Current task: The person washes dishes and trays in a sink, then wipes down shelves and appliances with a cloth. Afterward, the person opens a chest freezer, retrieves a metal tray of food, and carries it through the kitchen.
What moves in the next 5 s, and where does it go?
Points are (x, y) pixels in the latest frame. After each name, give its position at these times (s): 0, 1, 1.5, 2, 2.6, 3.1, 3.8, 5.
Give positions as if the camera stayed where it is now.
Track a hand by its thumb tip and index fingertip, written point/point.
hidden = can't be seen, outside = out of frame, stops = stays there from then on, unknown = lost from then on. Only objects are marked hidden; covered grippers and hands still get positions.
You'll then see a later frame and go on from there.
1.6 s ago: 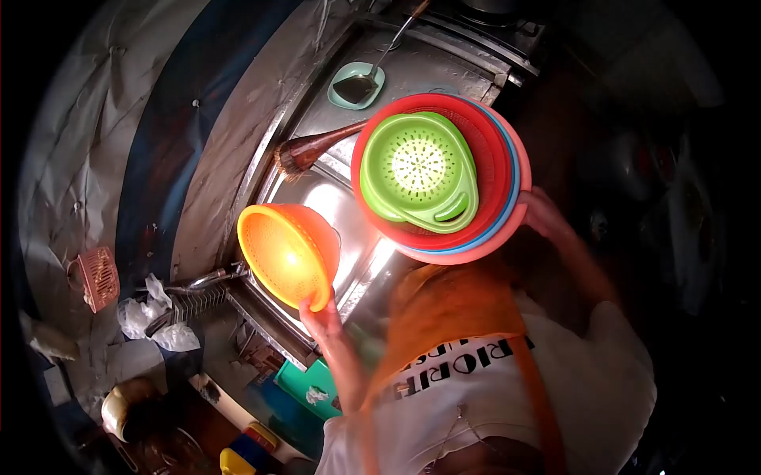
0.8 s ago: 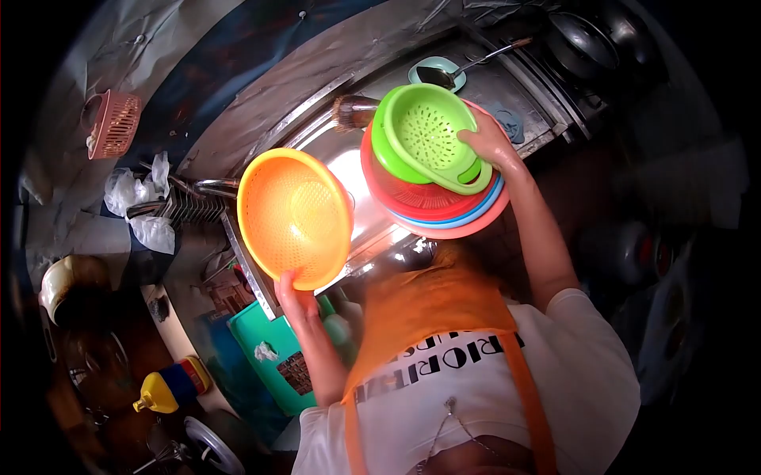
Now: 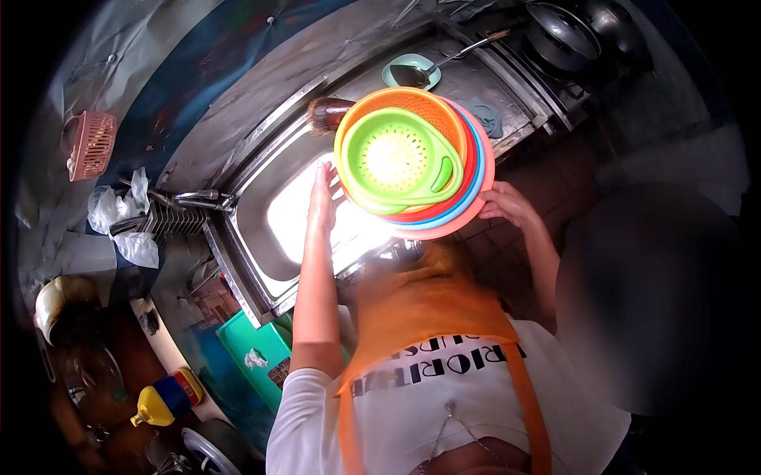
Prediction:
orange colander: (402, 150) (489, 202) hidden hidden hidden hidden hidden hidden
nested green colanders: (398, 159) (482, 202) hidden hidden hidden hidden hidden hidden
stack of pink, blue and red basins: (423, 173) (485, 213) hidden hidden hidden hidden hidden hidden
blue cloth: (483, 116) (483, 116) (483, 116) (382, 155) (246, 231) (267, 233) (318, 210) (158, 301)
steel wool scourer: (149, 322) (149, 322) (149, 322) (149, 322) (149, 322) (149, 322) (149, 322) (195, 315)
left hand: (318, 164)/(335, 164) (427, 220)/(427, 188) (422, 223)/(418, 196) (327, 172)/(330, 160) (203, 242)/(210, 234) (226, 233)/(230, 230) (177, 349)/(166, 357) (195, 336)/(180, 328)
right hand: (479, 193)/(473, 190) (509, 236)/(506, 235) (496, 127)/(504, 108) (331, 170)/(334, 168) (231, 259)/(232, 256) (257, 252)/(261, 245) (289, 214)/(303, 218) (148, 308)/(148, 302)

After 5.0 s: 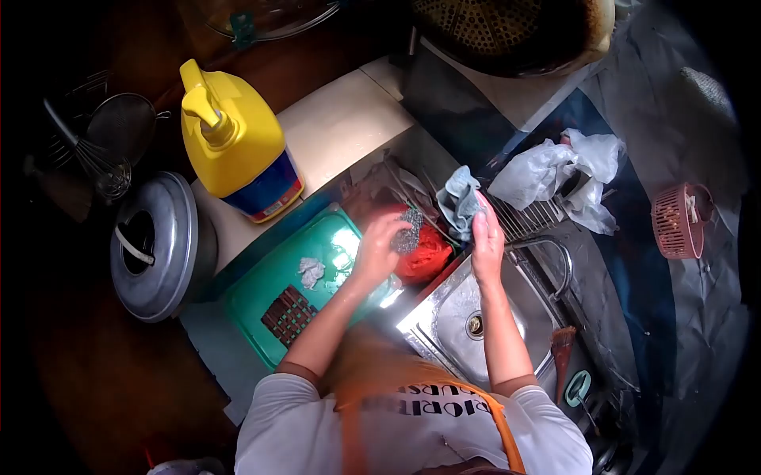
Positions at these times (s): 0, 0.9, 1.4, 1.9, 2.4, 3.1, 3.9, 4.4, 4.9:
blue cloth: (459, 202) (384, 68) (348, 90) (348, 90) (348, 90) (390, 67) (349, 83) (380, 216) (427, 226)
steel wool scourer: (407, 230) (343, 286) (331, 296) (320, 295) (321, 287) (329, 293) (335, 294) (349, 252) (395, 57)
left hand: (390, 248)/(406, 226) (343, 300)/(339, 282) (331, 308)/(326, 292) (325, 310)/(317, 294) (326, 304)/(320, 289) (330, 310)/(325, 295) (338, 312)/(333, 295) (335, 273)/(331, 251) (400, 161)/(398, 138)
right hand: (477, 212)/(471, 195) (358, 80)/(379, 65) (368, 60)/(366, 58) (390, 54)/(394, 53) (398, 56)/(404, 53) (365, 76)/(366, 71) (334, 100)/(329, 89) (399, 218)/(386, 217) (442, 225)/(436, 211)

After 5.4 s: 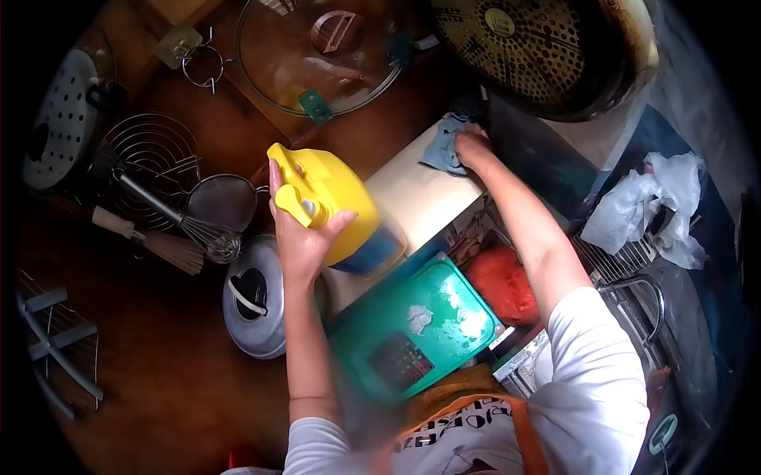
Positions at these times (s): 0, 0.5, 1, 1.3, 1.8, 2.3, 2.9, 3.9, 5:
blue cloth: (446, 144) (461, 161) (329, 269) (439, 201) (505, 290) (490, 330) (444, 346) (301, 298) (474, 332)
yellow pump jug: (334, 210) (354, 310) (406, 369) (345, 302) (345, 233) (329, 220) stops
aluminium pot with lid: (259, 297) (259, 297) (259, 297) (259, 297) (259, 297) (259, 297) (299, 347) (353, 414) (276, 311)
left hand: (342, 207)/(279, 164) (345, 371)/(285, 288) (390, 426)/(351, 348) (329, 356)/(269, 279) (316, 210)/(269, 182) (370, 318)/(333, 306) (306, 407)/(302, 393) (335, 458)/(329, 437) (360, 343)/(350, 336)
right hand: (460, 142)/(457, 136) (469, 159)/(470, 158) (350, 287)/(332, 278) (463, 206)/(445, 198) (516, 275)/(511, 270) (503, 323)/(496, 316) (464, 327)/(446, 324) (310, 324)/(305, 297) (453, 347)/(471, 329)

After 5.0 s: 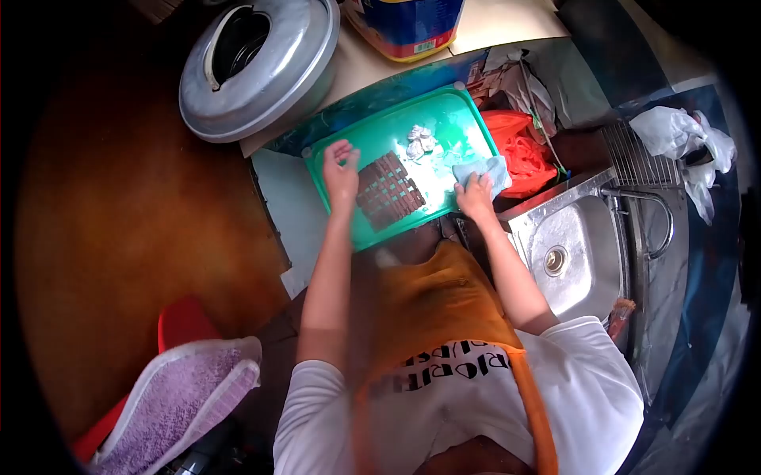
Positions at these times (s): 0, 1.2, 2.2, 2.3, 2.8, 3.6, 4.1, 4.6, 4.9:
blue cloth: (483, 175) (405, 129) (320, 163) (335, 174) (482, 169) (327, 176) (340, 215) (390, 212) (445, 192)
brown woven trivet: (388, 190) (391, 288) (383, 261) (383, 260) (390, 262) (380, 277) (387, 274) (392, 271) hidden
crumpled white paper: (420, 142) (380, 254) (371, 252) (372, 251) (376, 248) (353, 267) (368, 271) stops
left hand: (355, 151)/(340, 142) (379, 278)/(385, 270) (369, 272)/(371, 264) (369, 271)/(371, 263) (375, 267)/(377, 262) (361, 284)/(365, 276) (370, 282)/(373, 272) (371, 284)/(376, 270) (371, 286)/(373, 278)
right hand: (456, 185)/(478, 172) (393, 151)/(391, 131) (322, 186)/(317, 171) (338, 208)/(331, 198) (470, 189)/(477, 184) (332, 182)/(326, 178) (345, 247)/(345, 232) (365, 230)/(366, 222) (445, 199)/(455, 185)

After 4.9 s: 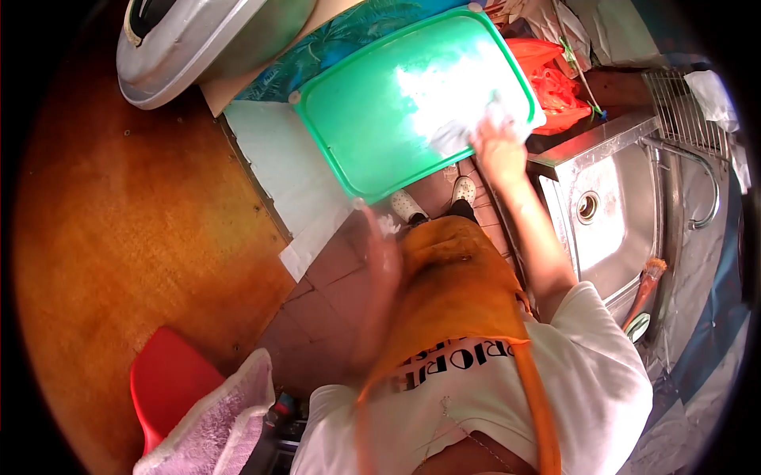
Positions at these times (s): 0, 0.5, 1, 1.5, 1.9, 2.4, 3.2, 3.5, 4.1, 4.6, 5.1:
blue cloth: (472, 128) (415, 131) (400, 123) (350, 78) (331, 123) (513, 119) (653, 191) (661, 186) (638, 222) (641, 217) (652, 211)
brown woven trivet: hidden hidden hidden hidden hidden (409, 223) (395, 127) stops
crumpled white paper: (388, 224) (389, 226) (393, 228) (393, 230) (393, 229) (377, 219) (364, 168) stops
left hand: (390, 243)/(392, 233) (392, 235)/(387, 217) (393, 230)/(386, 216) (399, 227)/(380, 206) (395, 234)/(386, 213) (397, 240)/(390, 214) (491, 177)/(469, 146) (640, 231)/(640, 217) (647, 196)/(653, 206) (647, 203)/(644, 207) (659, 199)/(659, 213)
right hand: (473, 137)/(484, 120) (425, 144)/(416, 118) (400, 144)/(386, 126) (314, 100)/(329, 83) (317, 161)/(314, 143) (523, 107)/(532, 112) (672, 180)/(668, 169) (669, 183)/(663, 174) (667, 206)/(660, 211) (667, 209)/(661, 211) (655, 200)/(649, 202)

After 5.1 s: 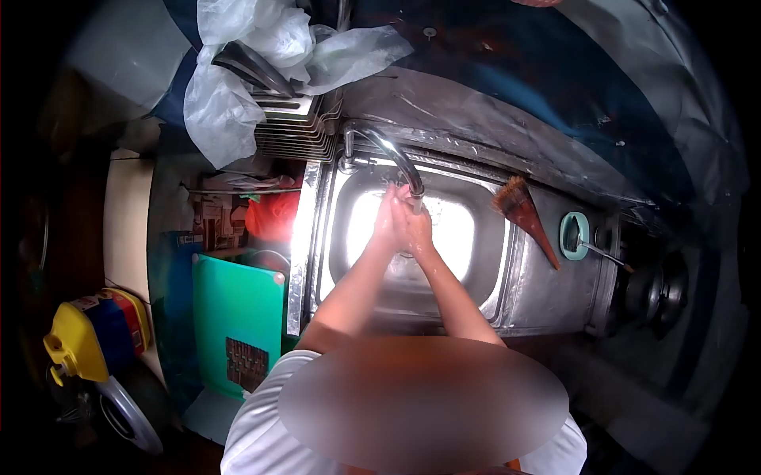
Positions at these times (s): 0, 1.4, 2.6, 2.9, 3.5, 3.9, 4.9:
blue cloth: (410, 207) (411, 259) (426, 252) (422, 264) (414, 285) (413, 283) (306, 398)
left hand: (401, 190)/(419, 194) (416, 219)/(422, 229) (426, 254)/(423, 248) (419, 265)/(417, 260) (415, 275)/(414, 271) (394, 283)/(400, 286) (300, 405)/(297, 396)
right hand: (398, 199)/(406, 199) (395, 261)/(396, 252) (429, 249)/(433, 247) (416, 254)/(416, 253) (410, 302)/(413, 276) (425, 258)/(430, 258) (296, 379)/(298, 384)

